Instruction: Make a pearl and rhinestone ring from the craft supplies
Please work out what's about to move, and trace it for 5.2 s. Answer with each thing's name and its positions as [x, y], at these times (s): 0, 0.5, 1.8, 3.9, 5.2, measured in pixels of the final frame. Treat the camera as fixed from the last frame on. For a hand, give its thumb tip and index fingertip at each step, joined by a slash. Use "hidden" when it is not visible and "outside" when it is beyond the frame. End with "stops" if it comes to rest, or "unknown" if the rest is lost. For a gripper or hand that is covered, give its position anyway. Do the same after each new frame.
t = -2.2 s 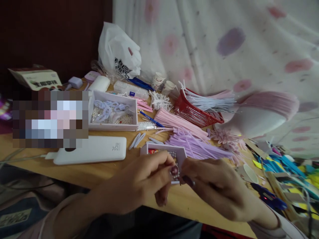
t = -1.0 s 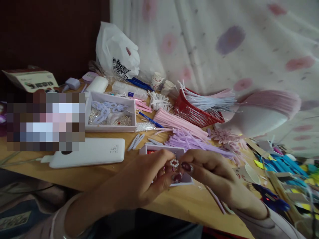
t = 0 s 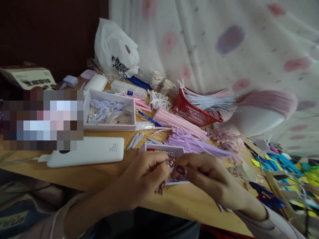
small pearl bead ring: [171, 163] [173, 165] [173, 164] [180, 160] [180, 160]
left hand: [170, 163]/[161, 177] [168, 167]/[173, 171] [178, 162]/[168, 182] [183, 158]/[179, 166] [182, 159]/[181, 163]
right hand: [180, 170]/[176, 179] [183, 166]/[178, 177] [186, 170]/[176, 166] unknown

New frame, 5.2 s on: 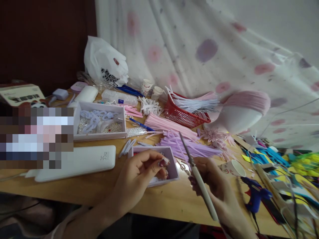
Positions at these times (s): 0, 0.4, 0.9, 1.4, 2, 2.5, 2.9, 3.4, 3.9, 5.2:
small pearl bead ring: [166, 161] [167, 161] [174, 159] [136, 148] [109, 150] [95, 164] [108, 172] [160, 134] [171, 135] [163, 140]
scissors with pale green handles: [195, 173] [213, 183] [213, 185] hidden hidden hidden [213, 184] stops
blue pen: [142, 125] [142, 125] [142, 125] [142, 125] [142, 125] [151, 127] [162, 131] [185, 137] [185, 144] [179, 151]
left hand: [167, 160]/[167, 164] [167, 161]/[168, 164] [175, 159]/[173, 161] [141, 156]/[130, 150] [117, 150]/[105, 158] [101, 161]/[87, 170] [119, 172]/[104, 178] [164, 136]/[156, 134] [172, 138]/[169, 134] [164, 142]/[164, 134]
right hand: [191, 180]/[188, 167] [214, 190]/[213, 181] [220, 188]/[216, 186] [199, 156]/[194, 155] [138, 123]/[138, 117] unknown

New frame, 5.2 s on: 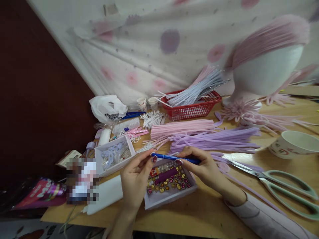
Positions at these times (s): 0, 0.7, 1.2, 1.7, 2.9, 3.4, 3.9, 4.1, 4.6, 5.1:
blue pen: [175, 158] [176, 162] [178, 162] [177, 163] [177, 163] stops
left hand: [154, 157]/[152, 149] [153, 158]/[152, 151] [151, 158]/[154, 153] [150, 153]/[146, 146] [153, 154]/[153, 152] [155, 153]/[155, 152] [155, 154]/[153, 153] [155, 154]/[153, 155] [155, 153]/[153, 154] [158, 154]/[151, 145]
right hand: [178, 160]/[178, 159] [180, 166]/[177, 163] [180, 167]/[178, 163] [181, 169]/[179, 164] [180, 168]/[178, 166] stops

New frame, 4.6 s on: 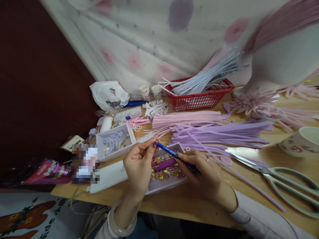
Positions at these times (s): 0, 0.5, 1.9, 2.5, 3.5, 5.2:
small pearl bead ring: [155, 142] [157, 142] [160, 141] [165, 153] [180, 167] [211, 177]
blue pen: [176, 156] [177, 156] [180, 153] [175, 155] [184, 165] [232, 138]
left hand: [155, 143]/[153, 143] [158, 143]/[151, 134] [159, 146]/[158, 136] [163, 159]/[159, 151] [186, 176]/[171, 175] [199, 147]/[199, 151]
right hand: [180, 160]/[177, 160] [180, 159]/[179, 158] [181, 156]/[179, 154] [180, 156]/[173, 156] [184, 148]/[186, 164] [243, 125]/[250, 142]

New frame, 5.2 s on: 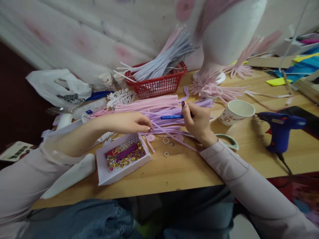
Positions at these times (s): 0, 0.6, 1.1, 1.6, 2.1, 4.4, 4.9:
blue pen: [177, 117] [165, 115] [167, 112] [167, 110] [172, 107] [192, 131] [192, 131]
left hand: [149, 130]/[152, 133] [118, 152]/[128, 154] [127, 150]/[130, 153] [143, 129]/[143, 133] [149, 134]/[145, 133] [95, 89]/[105, 90] [125, 119]/[131, 118]
right hand: [183, 104]/[190, 118] [165, 120]/[171, 122] [169, 117]/[170, 115] [169, 116]/[169, 116] [173, 113]/[173, 114] [135, 116]/[128, 115] [139, 117]/[130, 102]

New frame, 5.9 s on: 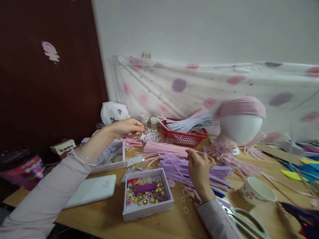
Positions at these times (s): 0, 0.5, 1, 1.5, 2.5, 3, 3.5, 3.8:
left hand: [148, 133]/[143, 136] [156, 137]/[157, 140] [157, 136]/[162, 139] [156, 133]/[162, 133] [155, 130]/[155, 132] [151, 157]/[150, 156] [139, 150]/[137, 151] [144, 148]/[140, 149]
right hand: [190, 154]/[185, 152] [189, 153]/[186, 150] [185, 153]/[184, 151] [179, 155]/[185, 147] [191, 150]/[185, 158] unknown

